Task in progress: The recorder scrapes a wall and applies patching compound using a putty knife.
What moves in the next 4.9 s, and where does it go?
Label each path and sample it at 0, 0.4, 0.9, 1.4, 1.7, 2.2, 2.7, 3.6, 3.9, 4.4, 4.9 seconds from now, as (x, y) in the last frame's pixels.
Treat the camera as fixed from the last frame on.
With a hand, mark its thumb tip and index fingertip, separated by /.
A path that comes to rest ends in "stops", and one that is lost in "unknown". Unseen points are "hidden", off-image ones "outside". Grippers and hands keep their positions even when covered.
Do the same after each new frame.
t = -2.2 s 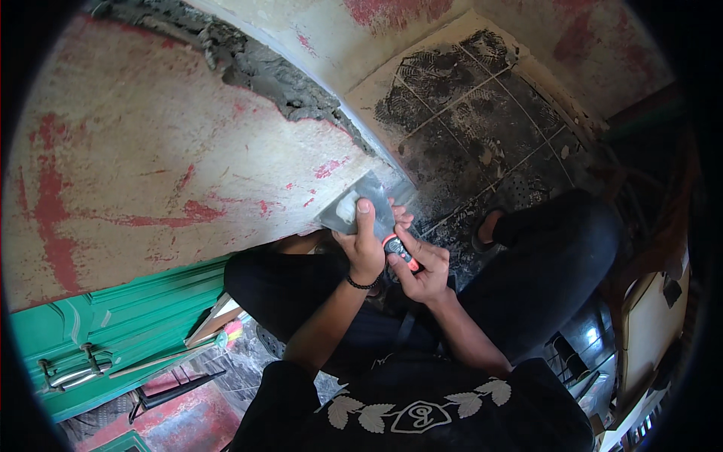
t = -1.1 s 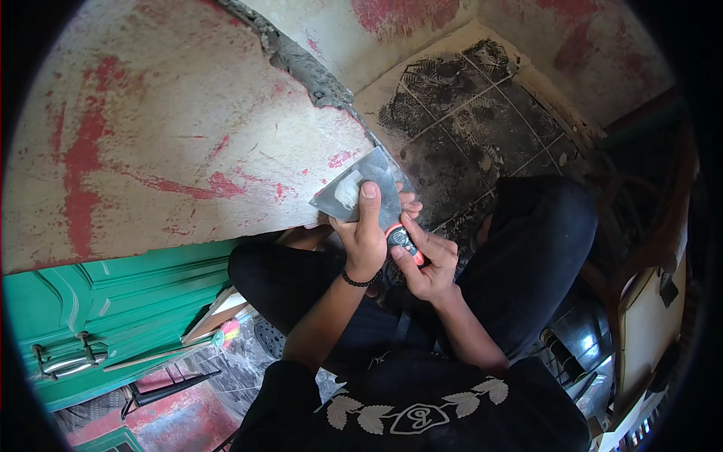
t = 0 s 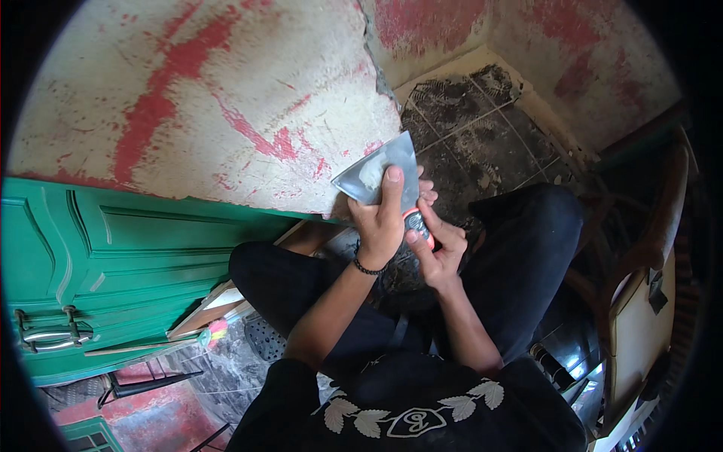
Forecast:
metal putty knife with orange and black handle: (391, 188) (377, 226) (387, 204) (386, 218) (387, 211) (383, 216) (379, 226) (380, 229) (383, 227) (387, 212) (378, 224)
left hand: (391, 170)/(409, 170) (372, 208)/(389, 211) (383, 185)/(403, 189) (379, 198)/(398, 204) (381, 192)/(400, 199) (376, 197)/(394, 202) (372, 210)/(390, 215) (373, 213)/(392, 222) (373, 210)/(394, 219) (382, 197)/(398, 199) (373, 210)/(395, 217)
right hand: (407, 236)/(416, 203) (390, 261)/(397, 235) (402, 249)/(410, 219) (401, 255)/(407, 229) (402, 253)/(409, 225) (402, 253)/(407, 226) (395, 258)/(400, 234) (396, 260)/(402, 235) (399, 262)/(403, 236) (402, 248)/(407, 220) (396, 257)/(399, 234)

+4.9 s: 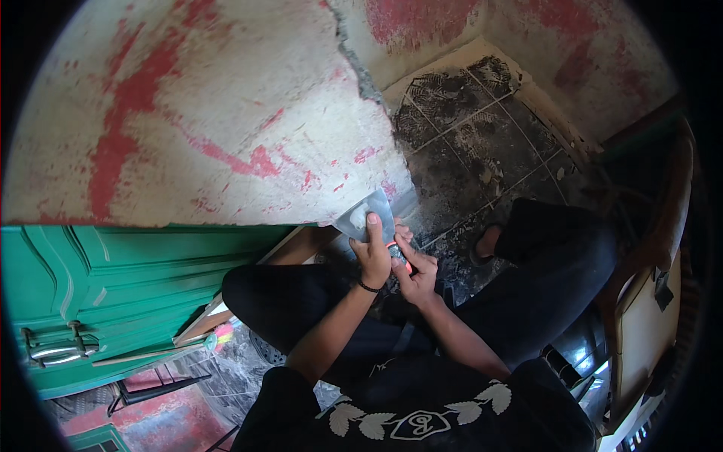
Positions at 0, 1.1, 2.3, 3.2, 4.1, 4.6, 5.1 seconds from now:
metal putty knife with orange and black handle: (376, 227) (380, 214) (257, 146) (85, 293) hidden hidden hidden
left hand: (370, 213)/(393, 219) (370, 198)/(396, 203) (214, 126)/(321, 72) (29, 192)/(92, 154) unknown
right hand: (395, 260)/(398, 236) (404, 253)/(408, 225) (366, 295)/(368, 156) (49, 250)/(158, 204) unknown

